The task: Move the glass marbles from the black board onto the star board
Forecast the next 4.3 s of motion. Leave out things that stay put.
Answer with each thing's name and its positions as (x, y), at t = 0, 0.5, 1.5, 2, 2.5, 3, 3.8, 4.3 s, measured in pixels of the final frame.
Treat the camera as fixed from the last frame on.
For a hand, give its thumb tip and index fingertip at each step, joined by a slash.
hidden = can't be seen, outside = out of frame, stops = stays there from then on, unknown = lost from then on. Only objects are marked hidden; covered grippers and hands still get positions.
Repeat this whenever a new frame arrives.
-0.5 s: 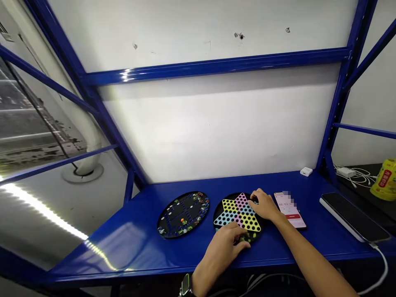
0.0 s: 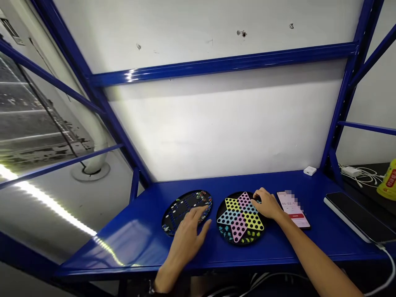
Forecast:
left hand: (209, 222)/(210, 209) (189, 226)/(190, 227) (211, 201)/(204, 201) (213, 201)/(208, 202) (214, 201)/(209, 207) (223, 206)/(220, 210) (192, 204)/(195, 205) (224, 206)/(223, 208)

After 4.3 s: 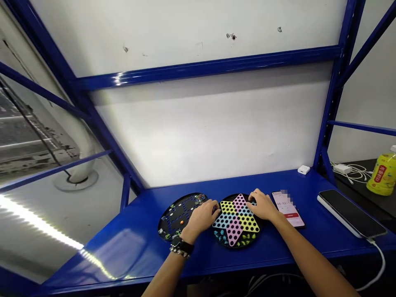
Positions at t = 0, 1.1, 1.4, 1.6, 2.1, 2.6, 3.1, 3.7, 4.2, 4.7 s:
left hand: (220, 208)/(219, 210) (200, 204)/(205, 199) (199, 203)/(204, 200) (197, 212)/(200, 210) (200, 195)/(201, 197) (201, 198)/(203, 197) (205, 196)/(206, 196) (208, 210)/(206, 209) (166, 215)/(167, 215) (194, 203)/(195, 202)

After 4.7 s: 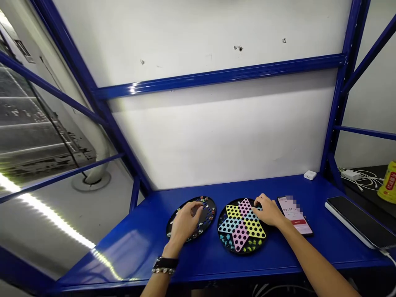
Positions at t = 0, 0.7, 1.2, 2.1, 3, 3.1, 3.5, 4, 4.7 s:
left hand: (200, 207)/(201, 206) (196, 217)/(200, 214) (209, 209)/(212, 205) (235, 201)/(237, 199) (204, 227)/(203, 231) (204, 228)/(203, 231) (226, 202)/(227, 202) (207, 205)/(213, 201) (179, 225)/(180, 222)

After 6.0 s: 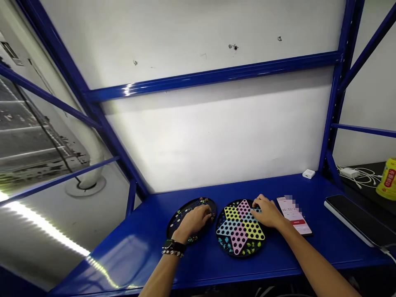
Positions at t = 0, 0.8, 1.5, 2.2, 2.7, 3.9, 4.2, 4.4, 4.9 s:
left hand: (210, 214)/(211, 214) (234, 206)/(236, 202) (199, 208)/(203, 201) (215, 212)/(217, 214) (217, 213)/(216, 216) (224, 192)/(226, 189) (208, 199)/(206, 195) (209, 198)/(209, 198) (206, 204)/(206, 203)
right hand: (253, 209)/(254, 210) (252, 209)/(253, 210) (252, 210)/(253, 210) (253, 210)/(254, 209) (253, 209)/(255, 210) (248, 187)/(252, 197) (249, 198)/(252, 204) (249, 198)/(251, 201) (247, 198)/(249, 201)

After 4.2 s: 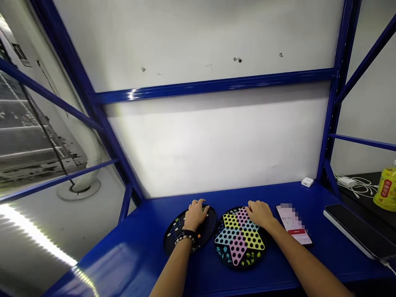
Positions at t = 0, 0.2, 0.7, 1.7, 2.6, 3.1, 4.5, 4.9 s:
left hand: (207, 206)/(205, 202) (207, 205)/(208, 206) (205, 212)/(204, 210) (206, 231)/(209, 229) (205, 245)/(203, 249) (217, 225)/(218, 226) (250, 207)/(251, 206) (193, 239)/(189, 248)
right hand: (249, 206)/(252, 213) (248, 206)/(250, 209) (247, 206)/(248, 209) (249, 209)/(252, 213) (248, 210)/(252, 215) (256, 195)/(255, 207) stops

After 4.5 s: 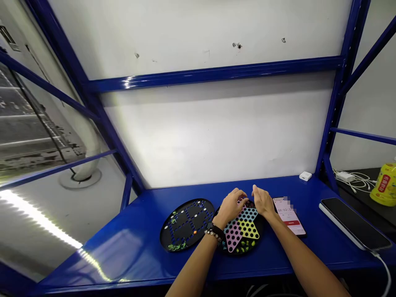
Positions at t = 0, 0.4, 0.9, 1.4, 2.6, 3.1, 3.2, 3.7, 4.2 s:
left hand: (247, 199)/(247, 199) (190, 228)/(186, 236) (194, 236)/(189, 252) (235, 212)/(229, 230) (265, 211)/(267, 208) (177, 217)/(172, 217) (176, 217)/(172, 221) (202, 207)/(199, 215) (266, 216)/(261, 215)
right hand: (254, 185)/(252, 198) (252, 187)/(253, 201) (252, 188)/(253, 201) (252, 187)/(253, 201) (261, 181)/(258, 192) (258, 182)/(258, 195) (258, 183)/(258, 195) (257, 184)/(257, 196) (260, 181)/(257, 194)

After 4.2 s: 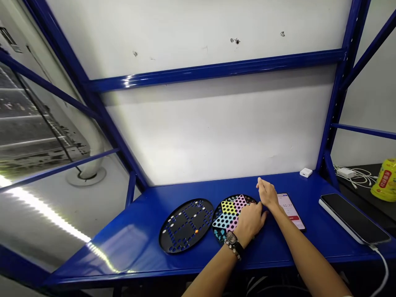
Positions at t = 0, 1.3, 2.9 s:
round black game board: (187, 225) (187, 225) (221, 219)
left hand: (265, 212)/(261, 211) (254, 215)/(255, 215) unknown
right hand: (259, 178)/(257, 190) (259, 179)/(257, 191) (248, 208)/(248, 205)

